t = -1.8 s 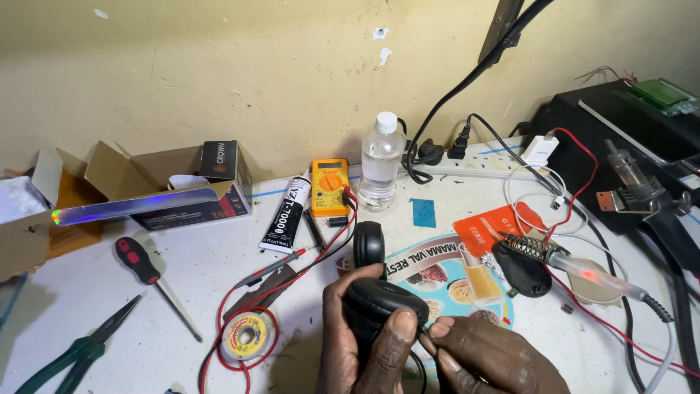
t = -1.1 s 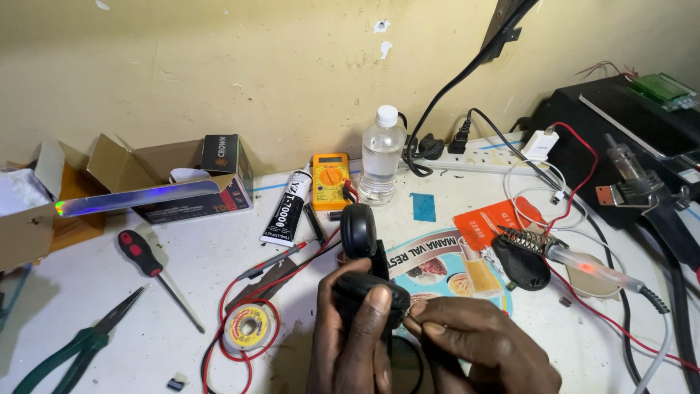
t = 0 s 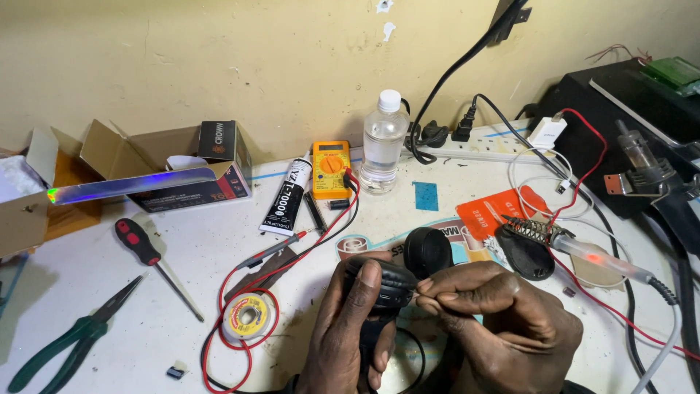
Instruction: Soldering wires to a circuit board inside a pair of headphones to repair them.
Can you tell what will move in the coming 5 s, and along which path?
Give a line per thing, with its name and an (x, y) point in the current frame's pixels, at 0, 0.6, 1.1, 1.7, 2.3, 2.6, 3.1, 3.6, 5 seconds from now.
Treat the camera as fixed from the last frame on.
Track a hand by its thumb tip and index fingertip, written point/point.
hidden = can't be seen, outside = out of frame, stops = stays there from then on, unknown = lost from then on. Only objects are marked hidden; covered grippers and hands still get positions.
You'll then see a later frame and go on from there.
black headphones: (394, 295) (396, 297) (397, 291) (401, 299) (390, 307) (385, 309) (389, 311) (388, 305) (407, 288)
small thin metal pry blade: (417, 292) (418, 293) (412, 298) (451, 285) (456, 261) (442, 285) (442, 299) (417, 289) (426, 261)
left hand: (374, 265)/(399, 259) (386, 280)/(403, 274) (391, 284)/(397, 281) (369, 266)/(407, 258) (345, 251)/(430, 279) (340, 251)/(417, 266) (338, 250)/(420, 285) (349, 254)/(420, 287) (415, 320)/(406, 267)
right hand: (427, 307)/(449, 308) (423, 307)/(445, 306) (436, 308)/(424, 323) (466, 291)/(492, 290) (459, 277)/(474, 274) (435, 293)/(461, 293) (429, 306)/(454, 303) (426, 300)/(454, 301) (447, 272)/(437, 261)

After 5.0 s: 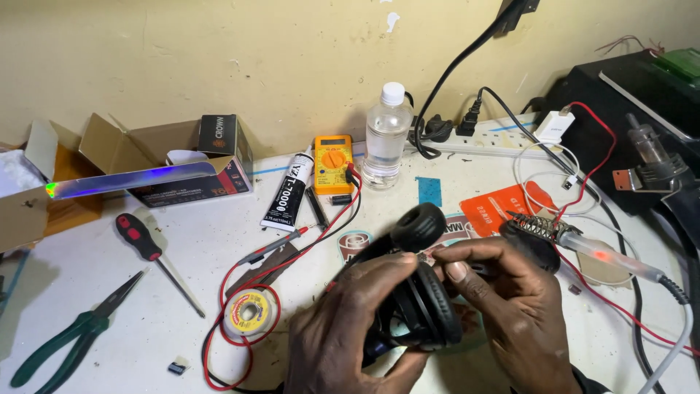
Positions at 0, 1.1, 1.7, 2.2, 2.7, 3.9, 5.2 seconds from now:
black headphones: (410, 285) (409, 253) (365, 233) (338, 254) (341, 251) (391, 277) (374, 272)
green precision screwdriver: hidden hidden hidden (410, 317) (357, 390) (559, 273) (539, 273)
left hand: (418, 318)/(410, 263) (414, 335)/(405, 310) (383, 273)/(311, 209) (320, 233)/(310, 201) (303, 226)/(341, 209) (406, 251)/(420, 237) (405, 254)/(403, 233)
right hand: (451, 268)/(442, 257) (459, 318)/(412, 265) (454, 267)/(434, 243) (381, 315)/(383, 306) outside (512, 268)/(529, 264) (484, 268)/(506, 273)

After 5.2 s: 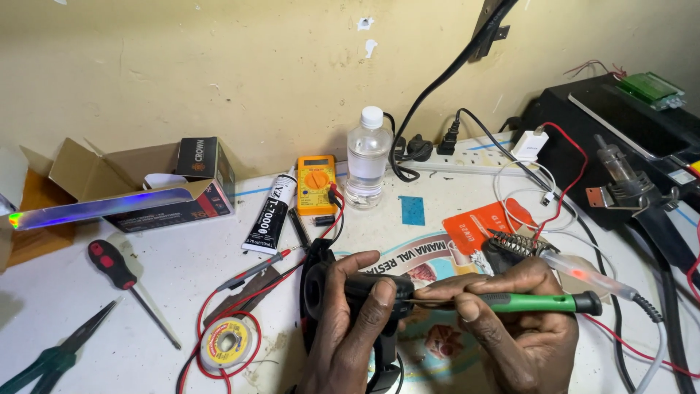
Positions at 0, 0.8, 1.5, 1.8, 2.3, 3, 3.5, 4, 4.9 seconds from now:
black headphones: (352, 301) (340, 305) (363, 310) (380, 319) (376, 318) (376, 327) (380, 329) (377, 331) (376, 318)
round black ear pad with speaker: hidden hidden (379, 287) (402, 294) (414, 312) (435, 292) (440, 292) (443, 318) (448, 320)
green precision screwdriver: hidden (543, 349) hidden (497, 305) (489, 294) (506, 293) (512, 288) (523, 304) (550, 310)
left hand: (382, 283)/(381, 259) (390, 297)/(372, 264) (366, 299)/(394, 276) (379, 316)/(411, 266) (393, 348)/(412, 275) (377, 342)/(408, 278) (373, 345)/(410, 274) (363, 350)/(401, 270) (435, 378)/(410, 270)
right hand: (459, 298)/(481, 302) (422, 328)/(450, 319) (487, 302)/(497, 295) (439, 318)/(424, 286) (453, 321)/(441, 301) (476, 295)/(471, 282) stops

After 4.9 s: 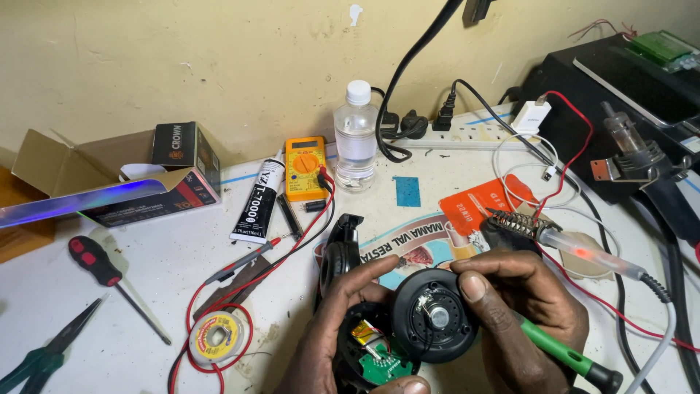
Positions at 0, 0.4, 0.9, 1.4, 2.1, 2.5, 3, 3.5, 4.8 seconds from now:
black headphones: (359, 312) (350, 315) (337, 306) (351, 289) (351, 281) (335, 264) (333, 284) stops
round black ear pad with speaker: (434, 315) (444, 302) (448, 304) (444, 284) (401, 316) (419, 313) stops
green precision screwdriver: (547, 343) (551, 326) (541, 296) (526, 274) (439, 277) (493, 271) stops
soldering iron with translucent handle: (581, 252) (581, 252) (581, 252) (581, 252) (581, 252) (581, 252) (624, 244) (597, 232) (556, 278)
strip of sandpaper, brown with blue-green back: (237, 285) (237, 285) (237, 285) (237, 285) (237, 285) (237, 285) (242, 281) (247, 278) (291, 240)
left hand: (421, 379)/(396, 259) (409, 382)/(362, 248) (407, 377)/(364, 266) (396, 367)/(371, 285) (394, 364)/(367, 304) (389, 332)/(355, 270) (286, 303)/(298, 290) (234, 308)/(229, 290) (281, 265)/(280, 240)
right hand: (470, 280)/(467, 267) (481, 270)/(480, 258) (469, 264)/(467, 255) (460, 251)/(463, 242) (437, 300)/(406, 259) (531, 303)/(521, 283) (666, 245)/(629, 221) (613, 214)/(630, 229) (566, 259)/(560, 265)

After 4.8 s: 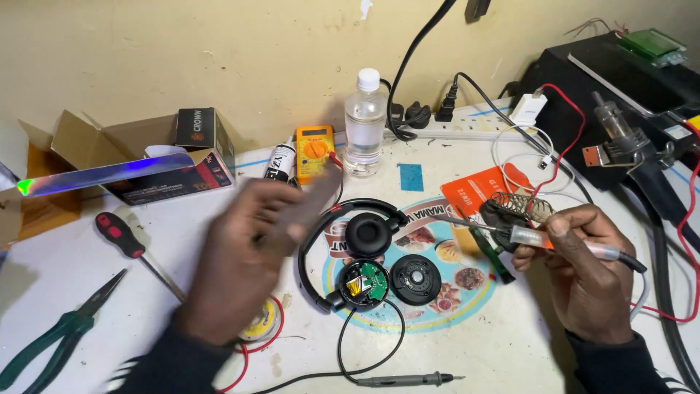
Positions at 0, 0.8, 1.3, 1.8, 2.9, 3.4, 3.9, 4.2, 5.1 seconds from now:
soldering iron with translucent handle: (547, 243) (549, 272) (552, 262) (538, 263) (578, 257) (566, 265) (521, 301) (481, 313) (463, 309)
strip of sandpaper, brown with blue-green back: (308, 208) (456, 240) (451, 228) (450, 227) (441, 232) (435, 232) stops
left hand: (304, 223)/(302, 203) (430, 250)/(427, 261) (435, 250)/(430, 244) (424, 248)/(424, 259) (406, 217)/(424, 213) (351, 278)/(373, 271) (366, 282)/(370, 283) (363, 276)/(367, 280) (362, 278)/(364, 280)
right hand: (555, 222)/(551, 230) (528, 272)/(532, 261) (533, 261)/(540, 242) (520, 262)/(520, 253) (551, 255)/(573, 245) (562, 258)/(555, 254) (511, 301)/(509, 289) (469, 313)/(468, 300) (450, 310)/(449, 296)

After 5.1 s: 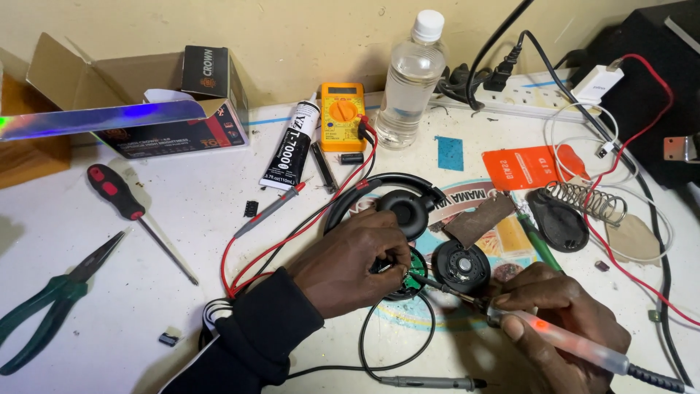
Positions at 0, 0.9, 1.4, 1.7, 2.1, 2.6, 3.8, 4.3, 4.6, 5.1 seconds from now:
black headphones: (392, 228) (392, 229) (393, 228) (392, 227) (393, 227) (390, 223) (380, 216) (390, 230) stops
round black ear pad with speaker: (460, 266) (460, 266) (460, 266) (460, 266) (460, 266) (460, 266) (497, 175) (487, 182) stops
soldering iron with translucent handle: (538, 327) (534, 330) (541, 325) (535, 324) (537, 330) (657, 321) outside outside (692, 258) outside
strip of sandpaper, brown with blue-green back: (478, 220) (478, 220) (478, 220) (478, 220) (478, 220) (478, 220) (535, 162) stops
left hand: (398, 268)/(400, 271) (399, 269)/(399, 274) (400, 270)/(400, 273) (399, 270)/(401, 272) (399, 270)/(399, 274) (417, 274)/(417, 271) (514, 234)/(512, 188) (435, 341)/(432, 271) (415, 307)/(423, 252) (436, 295)/(407, 219)
right hand: (512, 322)/(508, 304) (506, 325)/(493, 315) (514, 325)/(502, 309) (507, 322)/(493, 307) (509, 328)/(497, 315) (656, 324)/(641, 300) outside outside outside (697, 220)/(696, 239)

